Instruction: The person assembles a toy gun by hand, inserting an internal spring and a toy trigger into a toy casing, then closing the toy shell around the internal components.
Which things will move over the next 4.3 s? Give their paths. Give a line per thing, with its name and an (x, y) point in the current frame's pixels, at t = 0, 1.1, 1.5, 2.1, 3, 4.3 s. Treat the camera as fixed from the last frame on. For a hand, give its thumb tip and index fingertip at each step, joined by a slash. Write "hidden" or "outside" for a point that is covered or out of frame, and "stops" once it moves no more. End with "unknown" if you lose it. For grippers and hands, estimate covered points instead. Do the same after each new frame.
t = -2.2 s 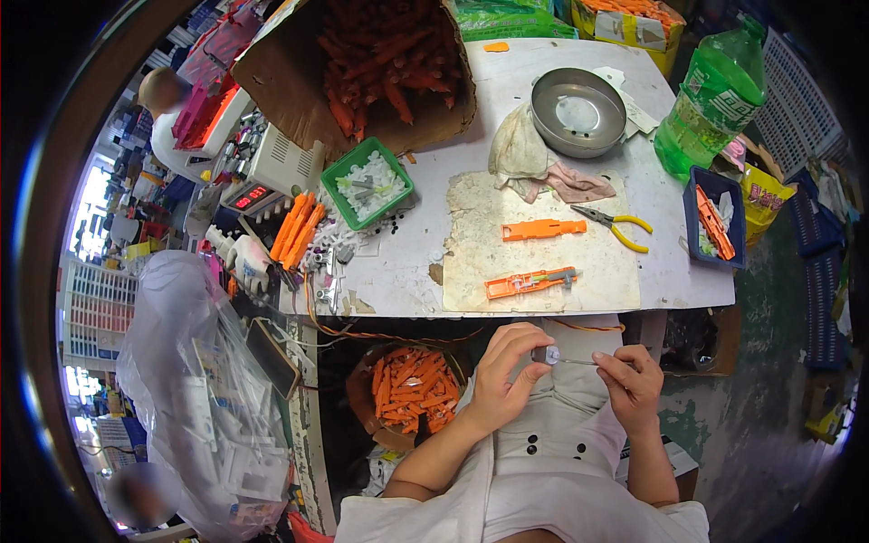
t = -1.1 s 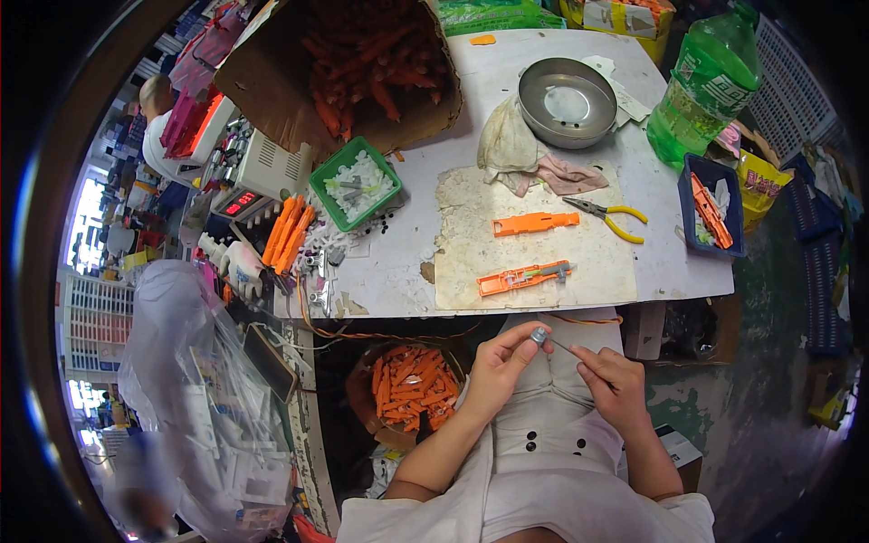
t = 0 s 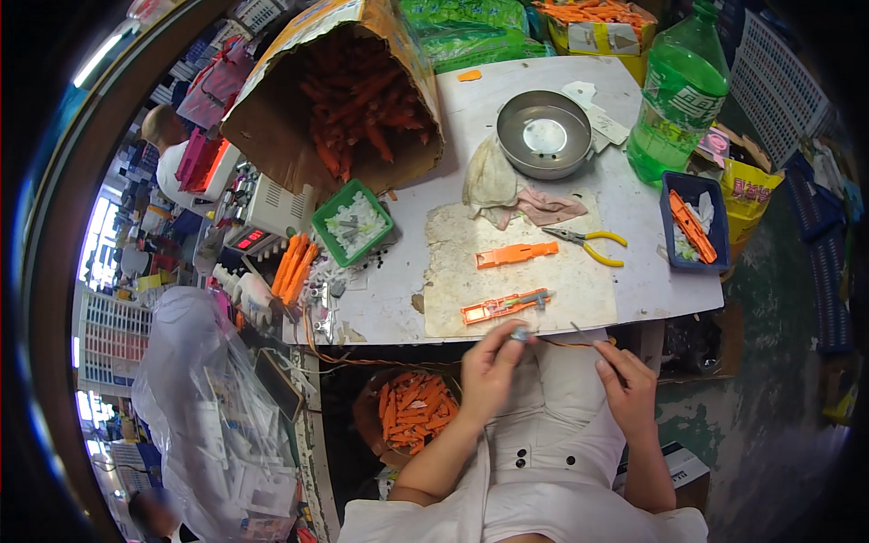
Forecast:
small silver motor: (520, 334) (436, 294) stops
thin screwdriver with blue and clear handle: (600, 350) (593, 275) stops
orange casing half with internal parts: (501, 307) (500, 311) (499, 309) (501, 311) (505, 317) (528, 309)
gray plastic trigger piece: (534, 297) (534, 297) (534, 297) (534, 297) (533, 302) (550, 309)
left hand: (515, 341)/(519, 322) (475, 334)/(470, 317) (474, 340)/(471, 327) (479, 346)/(479, 332) (503, 355)/(504, 338) (514, 319)/(515, 307)
right hand: (598, 362)/(597, 342) (539, 317)/(542, 301) (548, 310)/(556, 304) (544, 314)/(552, 307) (542, 326)/(549, 314) (563, 315)/(568, 303)

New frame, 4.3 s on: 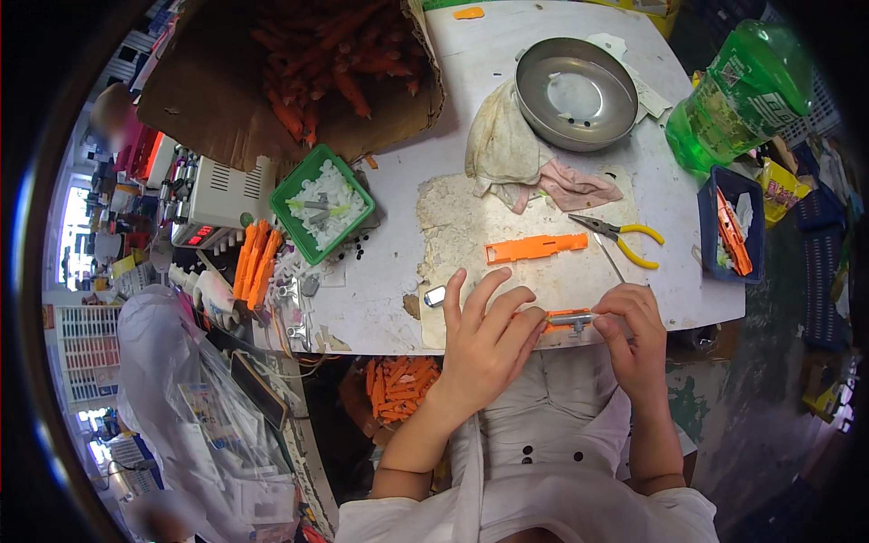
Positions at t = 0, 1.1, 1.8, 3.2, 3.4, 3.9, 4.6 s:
orange casing half with internal parts: (554, 320) (551, 306) (536, 307) (536, 307) (536, 307) (532, 300) (531, 301)
gray plastic trigger piece: (578, 320) (588, 306) (612, 362) (583, 370) (595, 319) (570, 300) (569, 300)
light green plastic rod: (554, 322) (559, 307) (562, 380) (555, 384) (552, 354) (546, 304) (546, 305)
left hand: (533, 327)/(537, 316) (547, 315)/(546, 293) (536, 369)/(540, 362) (543, 377)/(550, 362) (529, 363)/(526, 340) (538, 348)/(533, 311) (539, 347)/(533, 309)
right hand: (591, 324)/(597, 311) (606, 308)/(610, 302) (623, 369)/(631, 354) (592, 371)/(596, 357) (605, 322)/(608, 314) (586, 296)/(588, 291) (573, 311)/(579, 292)

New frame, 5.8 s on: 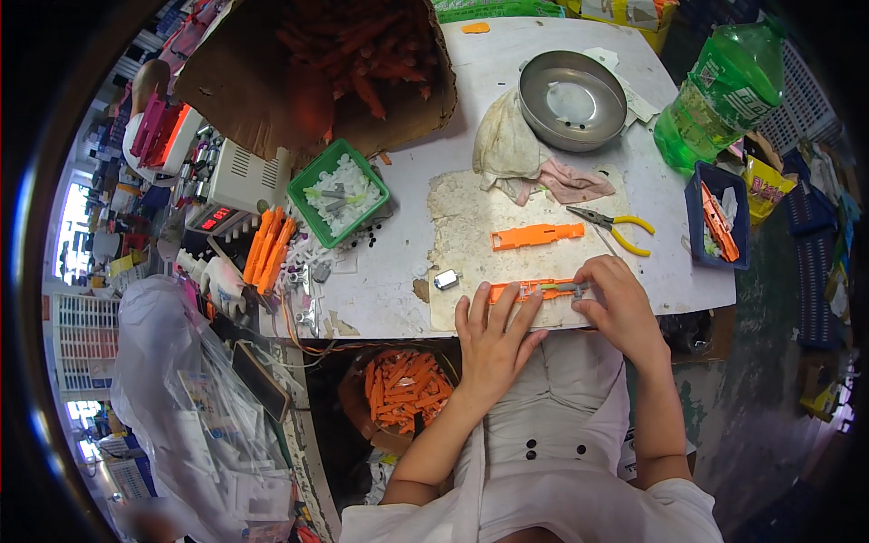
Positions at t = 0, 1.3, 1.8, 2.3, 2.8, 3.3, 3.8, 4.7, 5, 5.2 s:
small silver motor: (445, 280) (445, 280) (445, 280) (439, 280) (530, 360) (548, 378) (543, 377) (552, 380) (552, 387) (548, 397)
right hand: (579, 310)/(582, 283) (561, 301)/(560, 282) (651, 508)/(675, 527) unknown

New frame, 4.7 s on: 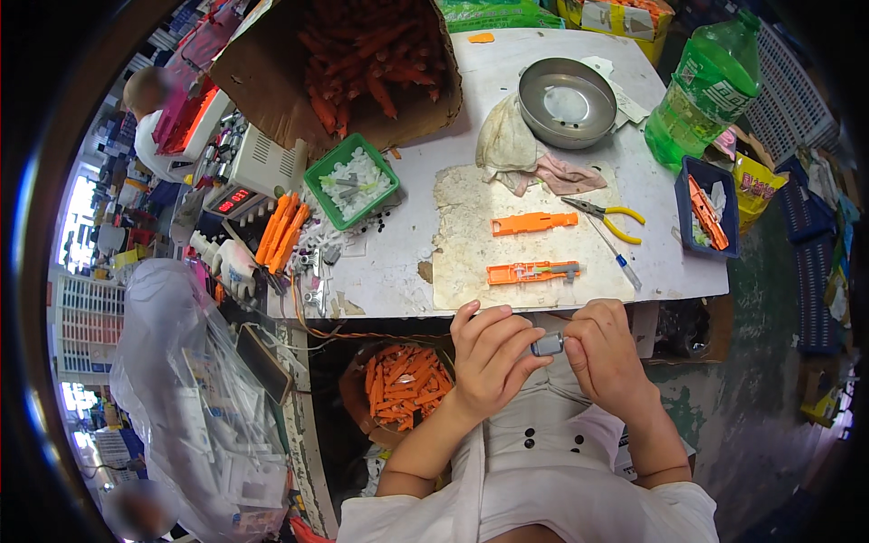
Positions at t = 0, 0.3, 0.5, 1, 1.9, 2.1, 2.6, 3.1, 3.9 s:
small silver motor: (547, 345) (547, 353) (544, 363) (545, 354) (544, 363) (549, 358) (548, 354) (549, 357) (554, 360)
left hand: (545, 358)/(536, 333) (542, 364)/(537, 345) (537, 369)/(539, 367) (545, 374)/(536, 345) (541, 382)/(538, 361) (545, 376)/(541, 350) stops
right hand: (562, 344)/(564, 334) (557, 354)/(558, 342) (557, 361)/(557, 344) (560, 358)/(561, 349) (564, 369)/(560, 357) (563, 362)/(568, 356) (564, 359)/(566, 347) (564, 363)/(571, 348) (564, 365)/(574, 350)

